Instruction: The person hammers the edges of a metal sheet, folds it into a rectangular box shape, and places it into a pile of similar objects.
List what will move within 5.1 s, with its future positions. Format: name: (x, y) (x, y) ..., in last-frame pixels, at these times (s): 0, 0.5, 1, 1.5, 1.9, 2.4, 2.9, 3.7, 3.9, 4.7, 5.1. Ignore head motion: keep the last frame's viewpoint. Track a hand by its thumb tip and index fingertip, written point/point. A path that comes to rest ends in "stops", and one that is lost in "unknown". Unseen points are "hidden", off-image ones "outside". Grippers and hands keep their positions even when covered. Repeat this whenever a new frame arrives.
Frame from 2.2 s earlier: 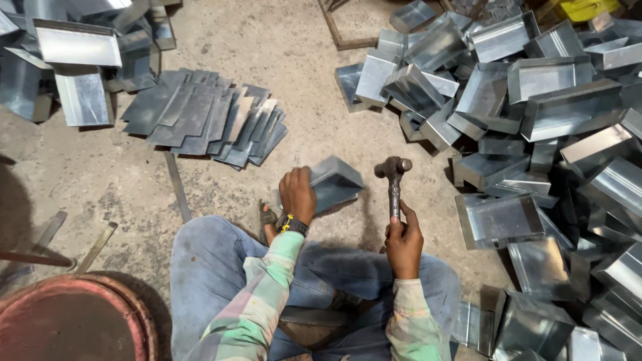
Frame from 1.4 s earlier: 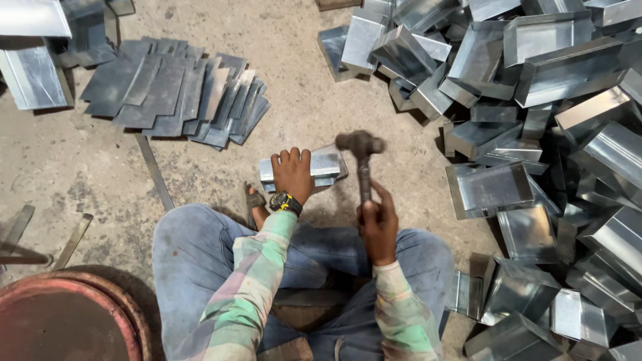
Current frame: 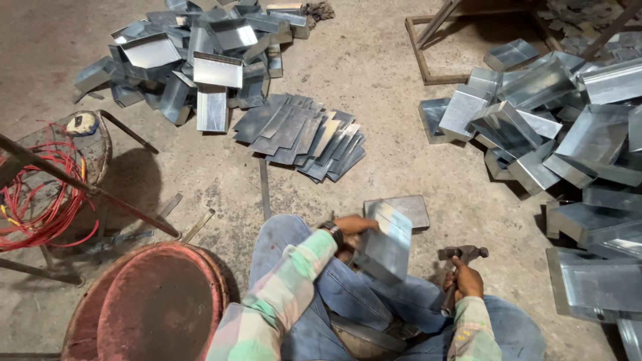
ball-peen hammer: (457, 269) (453, 270) (455, 277) (451, 272) (436, 261) (427, 256) (426, 257) (432, 253) (430, 254) (460, 248) (475, 229)
folded sheet-metal box: (384, 242) (200, 22) hidden hidden hidden hidden hidden hidden hidden hidden hidden
rectangular metal anvil block: (405, 213) (405, 213) (406, 209) (407, 213) (416, 223) stops
shallow sheet-metal box: (464, 112) (464, 112) (464, 112) (464, 112) (464, 112) (464, 112) (451, 144) (442, 177) (442, 172) (420, 198) (424, 199)
shallow bluish sheet-metal box: (437, 120) (437, 120) (437, 120) (437, 120) (437, 120) (437, 120) (420, 151) (430, 173) (433, 179) stops
left hand: (378, 225)/(373, 229) (228, 85)/(235, 94) (386, 191)/(377, 188) (378, 196)/(376, 199) (407, 183)/(404, 163) (446, 159)/(454, 131) (440, 190)/(436, 172) (416, 184)/(414, 185) (417, 184)/(419, 180) (423, 204)/(405, 178) (419, 205)/(410, 177)
right hand: (454, 255)/(454, 268) (448, 253)/(449, 265) (451, 265)/(448, 274) (440, 264)/(449, 270) (427, 266)/(438, 263) (421, 270)/(432, 263) (421, 271)/(430, 265) (424, 268)/(433, 264) (424, 267)/(431, 264) (455, 254)/(463, 249) (465, 253)/(481, 239)

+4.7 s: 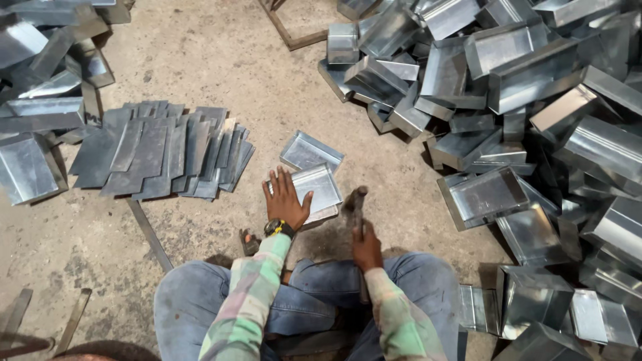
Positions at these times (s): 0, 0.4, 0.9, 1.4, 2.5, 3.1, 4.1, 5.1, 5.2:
ball-peen hammer: (358, 217) (362, 202) (377, 188) (363, 202) (360, 213) (359, 210) (374, 198) (445, 244) (420, 234)
shallow sheet-metal box: (304, 191) (309, 189) (309, 209) (310, 210) (305, 184) (303, 189) (305, 200) (308, 207) (315, 203)
left hand: (312, 190)/(285, 169) (308, 191)/(290, 166) (309, 217)/(293, 184) (301, 191)/(293, 186) (314, 193)/(301, 170) (314, 198)/(299, 176) (299, 186)/(301, 183) (279, 214)/(264, 195) (286, 216)/(275, 199)
right hand: (355, 225)/(361, 216) (360, 229)/(370, 210) (369, 222)/(382, 197) (363, 223)/(370, 208) (360, 231)/(367, 214) (359, 229)/(364, 210) (373, 222)/(373, 205) (415, 275)/(402, 245) (393, 257)/(385, 233)

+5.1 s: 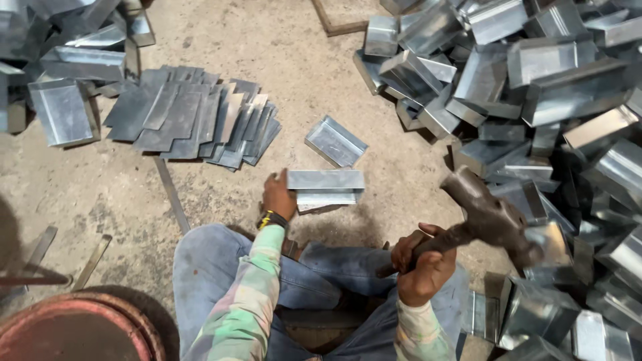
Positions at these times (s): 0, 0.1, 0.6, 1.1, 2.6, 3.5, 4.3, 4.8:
ball-peen hammer: (466, 229) (441, 218) (336, 200) (366, 184) (361, 173) (374, 170) (381, 177) (369, 179)
shallow sheet-metal box: (325, 186) (334, 183) (335, 180) (331, 179) (319, 175) (315, 200) (306, 179) (308, 178)
left hand: (293, 191)/(282, 171) (300, 194)/(291, 176) (306, 196)/(294, 177) (303, 194)/(293, 173) (316, 160)/(316, 157) (295, 194)/(295, 201) (305, 175)/(305, 165) (311, 180)/(310, 169)
right hand: (433, 255)/(422, 226) (411, 237)/(405, 214) (333, 222)/(337, 210) (363, 209)/(362, 212) (370, 199)/(373, 184) (369, 203)/(371, 187) (380, 205)/(380, 193) (371, 203)/(374, 189)

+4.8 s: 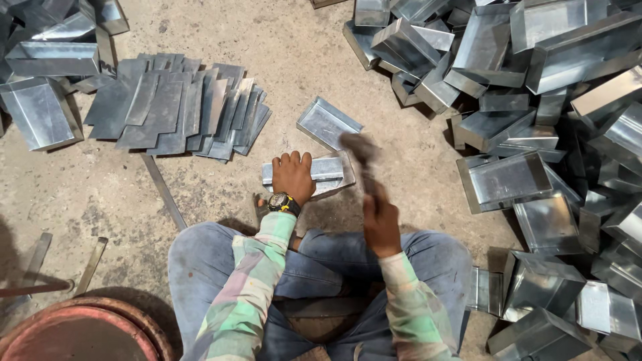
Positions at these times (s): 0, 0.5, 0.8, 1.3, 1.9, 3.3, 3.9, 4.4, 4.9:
ball-peen hammer: (366, 171) (356, 180) (411, 183) (387, 181) (335, 195) (353, 173) (386, 175) (392, 186) (384, 192)
shallow sheet-metal box: (304, 172) (304, 173) (306, 173) (308, 173) (327, 174) (308, 169) (293, 171) (229, 145) outside
left hand: (307, 174)/(305, 163) (306, 172)/(306, 163) (306, 169)/(306, 161) (278, 182)/(259, 165) (298, 190)/(283, 170) (308, 156)/(309, 150) (293, 168)/(290, 154) (237, 163)/(229, 156) (142, 74)/(90, 82)
right hand: (370, 196)/(372, 180) (364, 201)/(359, 203) (391, 209)/(381, 203) (379, 211)/(372, 204) (333, 223)/(336, 217) (363, 205)/(367, 174) (387, 197)/(392, 178) (388, 195)/(393, 183) (381, 202)/(386, 191)

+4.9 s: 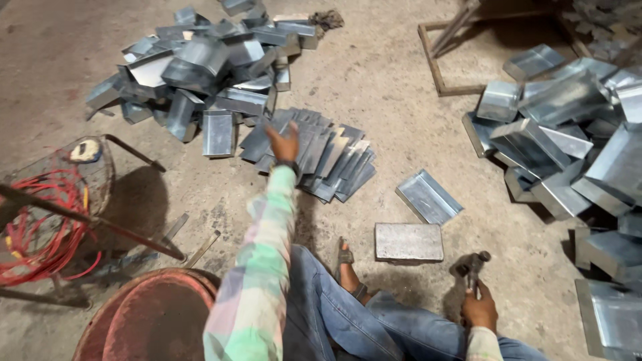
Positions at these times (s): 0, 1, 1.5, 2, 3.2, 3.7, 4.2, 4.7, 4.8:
ball-peen hammer: (472, 279) (446, 271) (447, 274) (484, 242) (489, 245) (468, 253) (492, 261) (505, 245) (504, 248)
shallow bluish sheet-metal box: (428, 197) (427, 190) (407, 230) (413, 216) (411, 227) (409, 238) (426, 242) (415, 214) (415, 214)
left hand: (298, 119)/(265, 117) (420, 200)/(422, 198) (407, 257)/(410, 251) (415, 220)/(399, 192) (406, 239)/(401, 202) (405, 245)/(401, 215) (423, 254)/(422, 225) (427, 226)/(417, 190) (427, 225)/(417, 191)
right hand: (467, 288)/(476, 278) (444, 289)/(450, 273) (444, 287)/(450, 274) (473, 275)/(488, 256) (475, 281)/(492, 261) (462, 272)/(475, 257) (482, 281)/(495, 266) (486, 283)/(508, 263) (482, 282)/(505, 264)

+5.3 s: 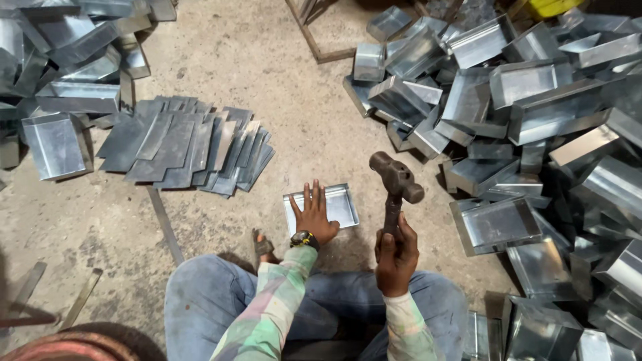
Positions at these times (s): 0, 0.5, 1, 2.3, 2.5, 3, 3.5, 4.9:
ball-peen hammer: (394, 200) (377, 212) (414, 202) (361, 212) (371, 211) (410, 211) (378, 213) (344, 222)
shallow bluish sheet-metal box: (321, 211) (314, 216) (313, 205) (316, 205) (317, 206) (314, 207) (317, 208) (333, 204)
left hand: (334, 223)/(318, 185) (308, 204)/(309, 190) (322, 211)/(317, 195) (320, 201)/(318, 195) (319, 201)/(317, 196) (316, 204)/(314, 197) (310, 211)/(299, 189) (307, 224)/(291, 203)
right hand: (386, 235)/(395, 216) (376, 237)/(382, 222) (404, 246)/(417, 222) (368, 241)/(372, 223) (371, 241)/(376, 222) (397, 249)/(410, 227) (379, 244)/(384, 222) (341, 257)/(351, 234)

